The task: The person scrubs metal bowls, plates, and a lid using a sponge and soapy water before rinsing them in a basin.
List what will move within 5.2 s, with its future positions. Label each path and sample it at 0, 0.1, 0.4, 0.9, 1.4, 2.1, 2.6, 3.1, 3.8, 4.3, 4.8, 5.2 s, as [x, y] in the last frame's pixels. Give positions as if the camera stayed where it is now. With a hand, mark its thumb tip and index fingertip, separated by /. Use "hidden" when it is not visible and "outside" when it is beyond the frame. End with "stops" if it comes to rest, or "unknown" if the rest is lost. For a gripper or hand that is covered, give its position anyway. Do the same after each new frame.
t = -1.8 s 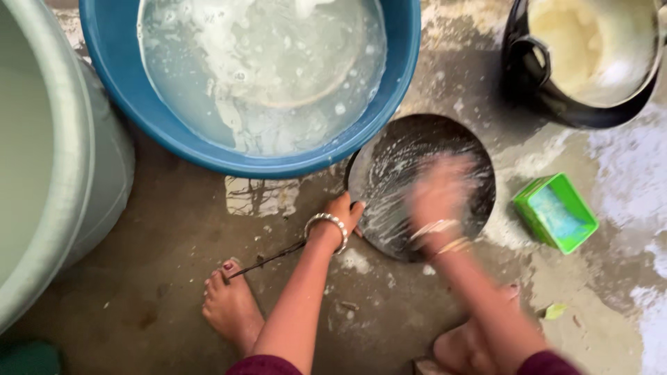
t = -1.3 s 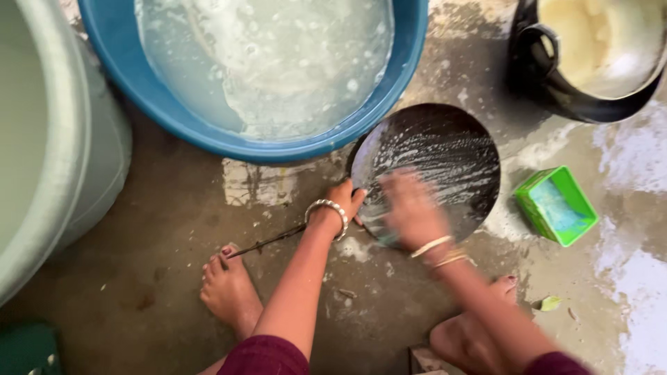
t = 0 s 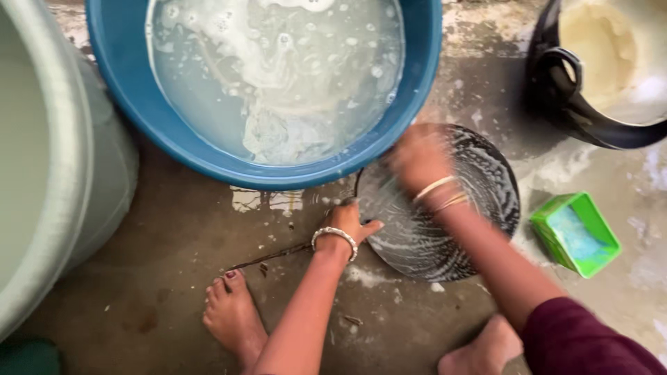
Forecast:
flat black pan with thin handle: [438, 203] [438, 200] [437, 200] [436, 197] [446, 195] [453, 200] [453, 200] [454, 202] [438, 203] [423, 200] [429, 212] [434, 200]
soapy green scrub sponge: [404, 167] [423, 146] [427, 151] [385, 199] [397, 235] [455, 238] [449, 256] [451, 262] [458, 247] [433, 243] [432, 276] [417, 138]
left hand: [380, 223]/[357, 204] [381, 225]/[356, 206] [381, 226]/[355, 208] [382, 249]/[358, 200] [383, 247]/[365, 197] [391, 246]/[368, 194] [384, 208]/[374, 202] [382, 206]/[377, 210] [380, 215]/[364, 204] [352, 212]/[345, 216] [361, 205]/[352, 216] [374, 235]/[350, 211]
right hand: [405, 146]/[416, 127] [408, 135]/[427, 111] [422, 132]/[452, 98] [403, 178]/[420, 146] [400, 226]/[399, 190] [454, 213]/[456, 175] [452, 226]/[448, 192] [448, 238]/[454, 200] [446, 221]/[481, 193] [416, 255]/[426, 244] [430, 282]/[422, 271] [403, 157]/[406, 154]

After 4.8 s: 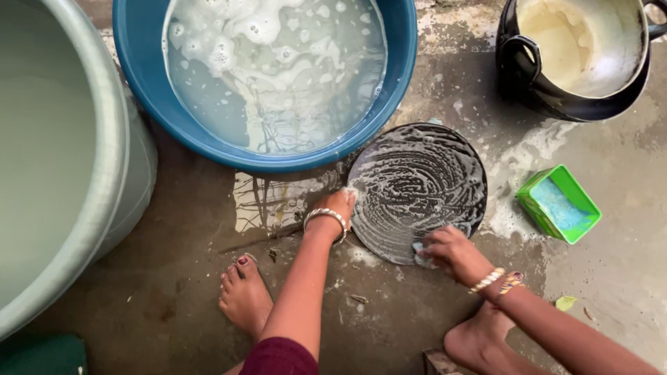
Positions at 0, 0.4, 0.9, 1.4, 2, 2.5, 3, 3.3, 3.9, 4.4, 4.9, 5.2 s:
flat black pan with thin handle: [417, 194] [421, 183] [424, 184] [426, 183] [418, 187] [424, 188] stops
soapy green scrub sponge: [425, 252] [401, 130] [360, 170] [359, 168] [446, 146] [391, 257] [420, 253] [433, 255] [456, 131] [371, 213] [388, 221] [389, 242]
left hand: [354, 192]/[348, 205] [369, 220]/[346, 202] [370, 218]/[346, 199] [373, 216]/[346, 205] [369, 207]/[347, 198] [371, 202]/[352, 201] [371, 197]/[354, 204] [371, 196]/[355, 207] [374, 197]/[356, 206] [369, 191]/[357, 201] [366, 187]/[358, 201] [367, 183]/[359, 196]
right hand: [424, 258]/[415, 249] [390, 148]/[393, 145] [374, 146]/[379, 138] [372, 145]/[374, 135] [444, 145]/[457, 134] [402, 243]/[413, 235] [435, 238]/[433, 233] [444, 237]/[445, 230] [450, 141]/[448, 131] [390, 201]/[390, 192] [408, 214]/[404, 205] [418, 220]/[413, 216]

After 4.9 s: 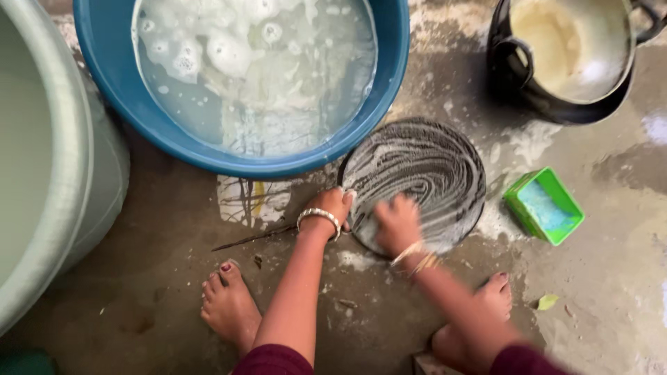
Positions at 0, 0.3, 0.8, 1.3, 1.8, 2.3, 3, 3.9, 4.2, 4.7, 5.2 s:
flat black pan with thin handle: [413, 187] [413, 189] [405, 185] [404, 184] [403, 179] [413, 183] [401, 181] [395, 194] stops
soapy green scrub sponge: [373, 225] [374, 247] [440, 214] [428, 207] [398, 235] [345, 184] [384, 224] [329, 192] [349, 169] [430, 169] [403, 141]
left hand: [351, 192]/[343, 206] [352, 188]/[343, 200] [347, 190]/[339, 202] [347, 187]/[339, 196] [343, 181]/[341, 195] [364, 207]/[338, 195] [356, 230]/[344, 234] [342, 209]/[315, 194] [343, 209]/[316, 195] stops
right hand: [393, 218]/[389, 209] [403, 224]/[398, 220] [440, 208]/[434, 208] [424, 197]/[427, 197] [401, 222]/[406, 215] [358, 159]/[361, 132] [385, 213]/[400, 178] [358, 149]/[366, 143] [355, 148]/[362, 138] [435, 148]/[441, 150] [411, 136]/[418, 139]

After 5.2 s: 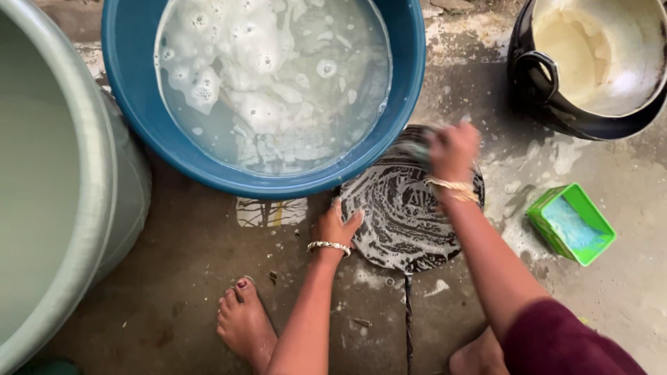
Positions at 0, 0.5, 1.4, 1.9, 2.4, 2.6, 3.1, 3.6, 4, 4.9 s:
soapy green scrub sponge: [421, 150] [390, 159] [461, 179] [364, 175] [421, 161] [345, 201] [388, 255] [412, 269] [424, 264] [415, 243]
left hand: [360, 214]/[339, 202] [363, 213]/[337, 198] [364, 206]/[343, 191] [364, 199]/[341, 186] [357, 199]/[340, 188] [355, 210]/[354, 194] [349, 188]/[347, 195] [354, 186]/[348, 211] [354, 187]/[347, 213] [357, 188]/[344, 197]
right hand: [429, 144]/[437, 147] [393, 135]/[393, 123] [461, 169]/[465, 171] [381, 147]/[386, 132] [422, 142]/[428, 141] [351, 179]/[355, 175] [381, 239]/[381, 234] [391, 252]/[393, 248] [421, 238]/[422, 235] [416, 219]/[422, 220]

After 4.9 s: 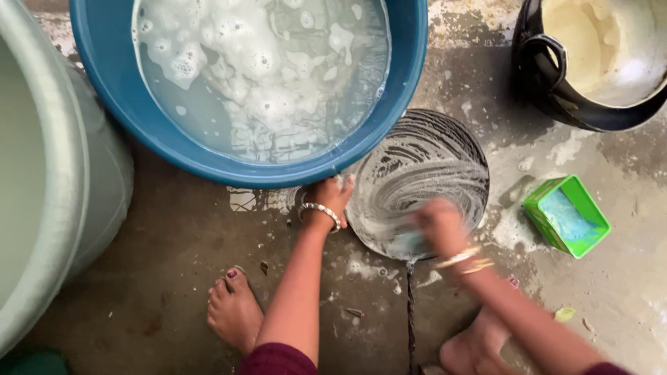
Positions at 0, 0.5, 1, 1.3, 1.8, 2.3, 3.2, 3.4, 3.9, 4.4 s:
flat black pan with thin handle: [417, 185] [416, 187] [420, 182] [426, 178] [427, 180] [413, 189] [418, 195] [427, 198] [420, 204] [436, 200]
soapy green scrub sponge: [411, 235] [432, 201] [436, 139] [400, 130] [421, 171] [444, 215] [463, 190] [431, 146] [463, 191] [417, 160]
left hand: [353, 177]/[340, 186] [355, 177]/[343, 190] [356, 173]/[345, 184] [358, 173]/[345, 176] [358, 170]/[348, 164] [360, 162]/[344, 155] [332, 227]/[315, 226] [334, 222]/[316, 223] [339, 213]/[317, 216] [343, 220]/[326, 216]
right hand: [414, 211]/[419, 212] [430, 181]/[434, 182] [439, 126]/[439, 127] [408, 117]/[407, 118] [379, 128]/[380, 122] [455, 201]/[457, 201] [462, 179]/[488, 146] [418, 141]/[441, 105] [462, 176]/[496, 145] [407, 169]/[421, 133]

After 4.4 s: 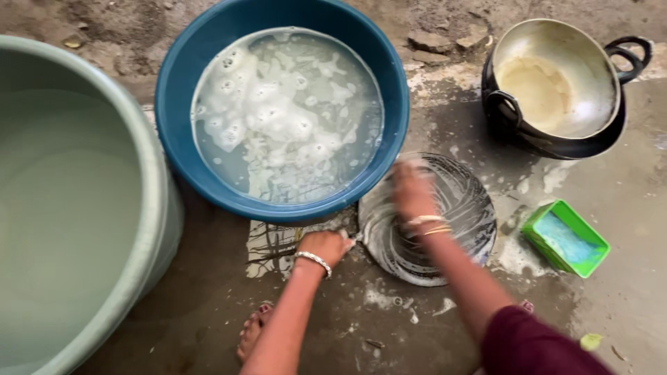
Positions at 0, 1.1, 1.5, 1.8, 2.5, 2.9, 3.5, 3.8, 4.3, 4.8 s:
flat black pan with thin handle: [426, 219] [451, 198] [430, 213] [423, 213] [429, 217] [424, 212] [429, 210] [428, 213] [424, 215] [424, 217]
soapy green scrub sponge: [404, 187] [579, 196] [414, 208] [469, 186] [389, 186] [457, 242] [464, 242] [397, 177] [433, 163] [434, 159]
left hand: [351, 243]/[337, 244] [400, 231]/[381, 236] [384, 239]/[368, 232] [379, 237]/[363, 229] [387, 243]/[364, 237] [390, 248]/[366, 238] [379, 253]/[365, 236] [375, 244]/[365, 234] [366, 235]/[363, 238] [366, 239]/[364, 238]
right hand: [398, 195]/[404, 166] [603, 172]/[586, 187] [406, 232]/[403, 217] [455, 177]/[455, 170] [380, 179]/[381, 175] [462, 232]/[466, 214] [455, 237]/[451, 218] [400, 187]/[400, 176] [426, 169]/[427, 168] [415, 158]/[428, 155]

